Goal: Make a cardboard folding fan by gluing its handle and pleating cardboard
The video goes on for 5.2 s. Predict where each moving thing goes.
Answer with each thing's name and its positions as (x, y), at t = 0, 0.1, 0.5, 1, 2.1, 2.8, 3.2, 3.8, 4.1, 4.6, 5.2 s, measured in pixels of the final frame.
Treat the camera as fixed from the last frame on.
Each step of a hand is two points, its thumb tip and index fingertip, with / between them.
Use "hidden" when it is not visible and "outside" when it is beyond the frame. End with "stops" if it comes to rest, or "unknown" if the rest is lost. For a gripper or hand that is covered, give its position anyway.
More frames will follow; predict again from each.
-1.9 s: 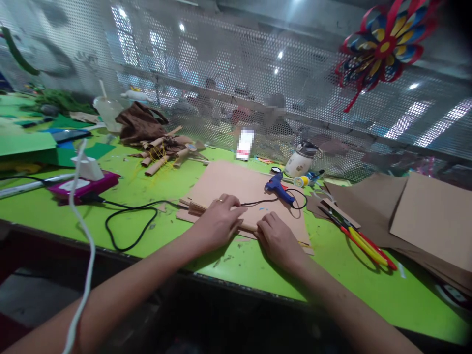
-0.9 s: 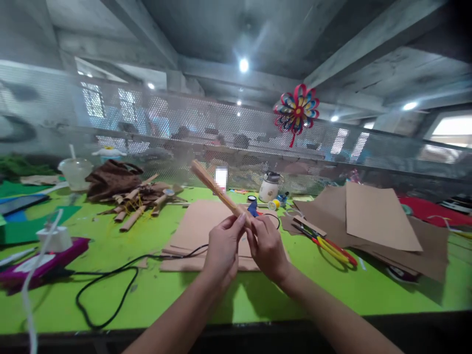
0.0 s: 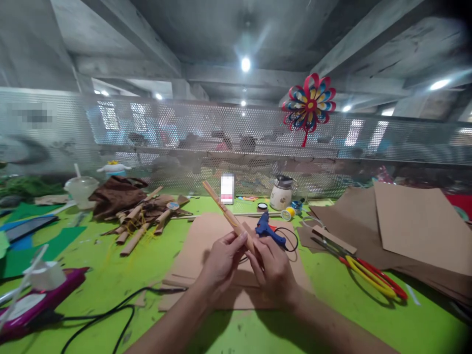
rolled cardboard fan handle with yellow string: (235, 223) (236, 225) (235, 224) (235, 225) (235, 226) (249, 229) (248, 233) (244, 232) (246, 234) (247, 233) (255, 228)
left hand: (250, 234)/(252, 231) (250, 234)/(251, 231) (249, 235)/(250, 229) (251, 236)/(251, 230) (248, 236)/(247, 230) (258, 243)/(262, 236) (254, 240)/(259, 236) (250, 238)/(252, 232) (254, 241)/(254, 236) (255, 241)/(260, 236) (258, 244)/(260, 235)
right hand: (252, 255)/(248, 242) (253, 256)/(248, 243) (254, 257)/(253, 242) (258, 256)/(254, 250) (253, 264)/(247, 252) (257, 256)/(255, 234) (262, 248)/(261, 230) (262, 246)/(258, 251) (253, 250)/(254, 269) (248, 256)/(246, 265) (250, 260)/(247, 264)

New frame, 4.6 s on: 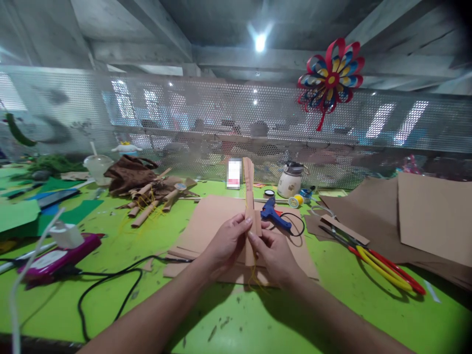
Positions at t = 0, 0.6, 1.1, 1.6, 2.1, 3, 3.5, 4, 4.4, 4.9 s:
rolled cardboard fan handle with yellow string: (249, 212) (258, 208) (248, 207) (238, 203) (227, 198) (224, 191) (226, 196) (230, 203) (240, 209) (247, 213)
blue hot glue gun: (272, 213) (272, 213) (272, 213) (272, 213) (272, 213) (272, 213) (266, 211) (297, 195) (299, 223) (299, 224)
left hand: (257, 220)/(263, 217) (259, 222)/(262, 215) (254, 216)/(253, 211) (243, 211)/(243, 207) (231, 203)/(233, 201) (227, 198)/(229, 195) (231, 201)/(231, 198) (236, 206)/(236, 205) (247, 214)/(246, 213) (250, 219)/(252, 218)
right hand: (248, 233)/(246, 243) (250, 238)/(247, 242) (240, 249)/(245, 262) (234, 281)/(250, 297) (233, 306)/(243, 315) (277, 302)/(277, 301) (270, 220)/(270, 216) (300, 200)/(286, 203) (306, 225)/(290, 234) (302, 229)/(290, 242)

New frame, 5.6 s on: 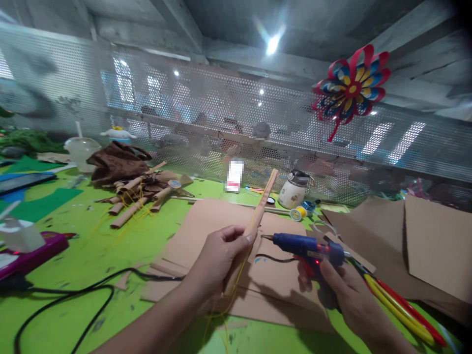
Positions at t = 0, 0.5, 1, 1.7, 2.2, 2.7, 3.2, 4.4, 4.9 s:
right hand: (318, 259)/(301, 271) (317, 259)/(304, 281) (317, 262)/(303, 280) (319, 259)/(305, 279) (318, 259)/(304, 278) (320, 259)/(304, 275) (317, 259)/(308, 285) (316, 260)/(306, 281) (314, 262)/(300, 279)

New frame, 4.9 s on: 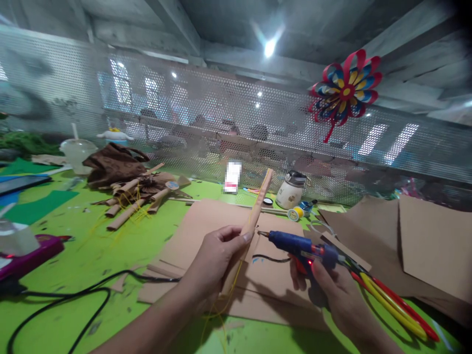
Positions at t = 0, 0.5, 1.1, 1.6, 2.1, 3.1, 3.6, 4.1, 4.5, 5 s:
rolled cardboard fan handle with yellow string: (248, 230) (247, 230) (246, 231) (246, 231) (245, 231) (246, 234) (243, 233) (243, 236) stops
blue hot glue gun: (305, 251) (307, 250) (305, 254) (304, 255) (300, 260) (300, 259) (298, 266) (300, 265) (300, 270) (300, 271)
right hand: (310, 260)/(297, 278) (312, 259)/(298, 276) (311, 263)/(301, 286) (310, 265)/(304, 291) (306, 268)/(301, 293) (306, 267)/(296, 287) (306, 274)/(304, 304) (306, 275)/(301, 303) (307, 282)/(301, 306) (306, 285)/(302, 303)

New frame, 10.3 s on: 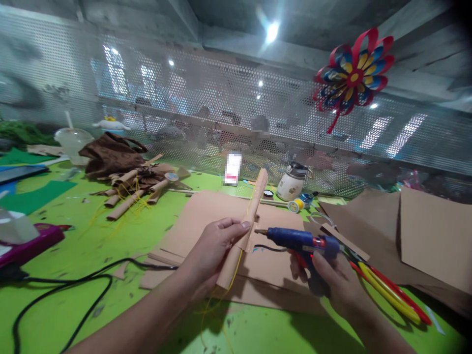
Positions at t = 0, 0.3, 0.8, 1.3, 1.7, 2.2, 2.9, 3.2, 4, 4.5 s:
right hand: (310, 253)/(297, 269) (315, 251)/(298, 257) (315, 256)/(307, 279) (314, 259)/(307, 280) (309, 260)/(304, 283) (311, 253)/(304, 276) (315, 248)/(299, 260) (313, 250)/(299, 263) (315, 247)/(302, 261) (314, 251)/(303, 267)

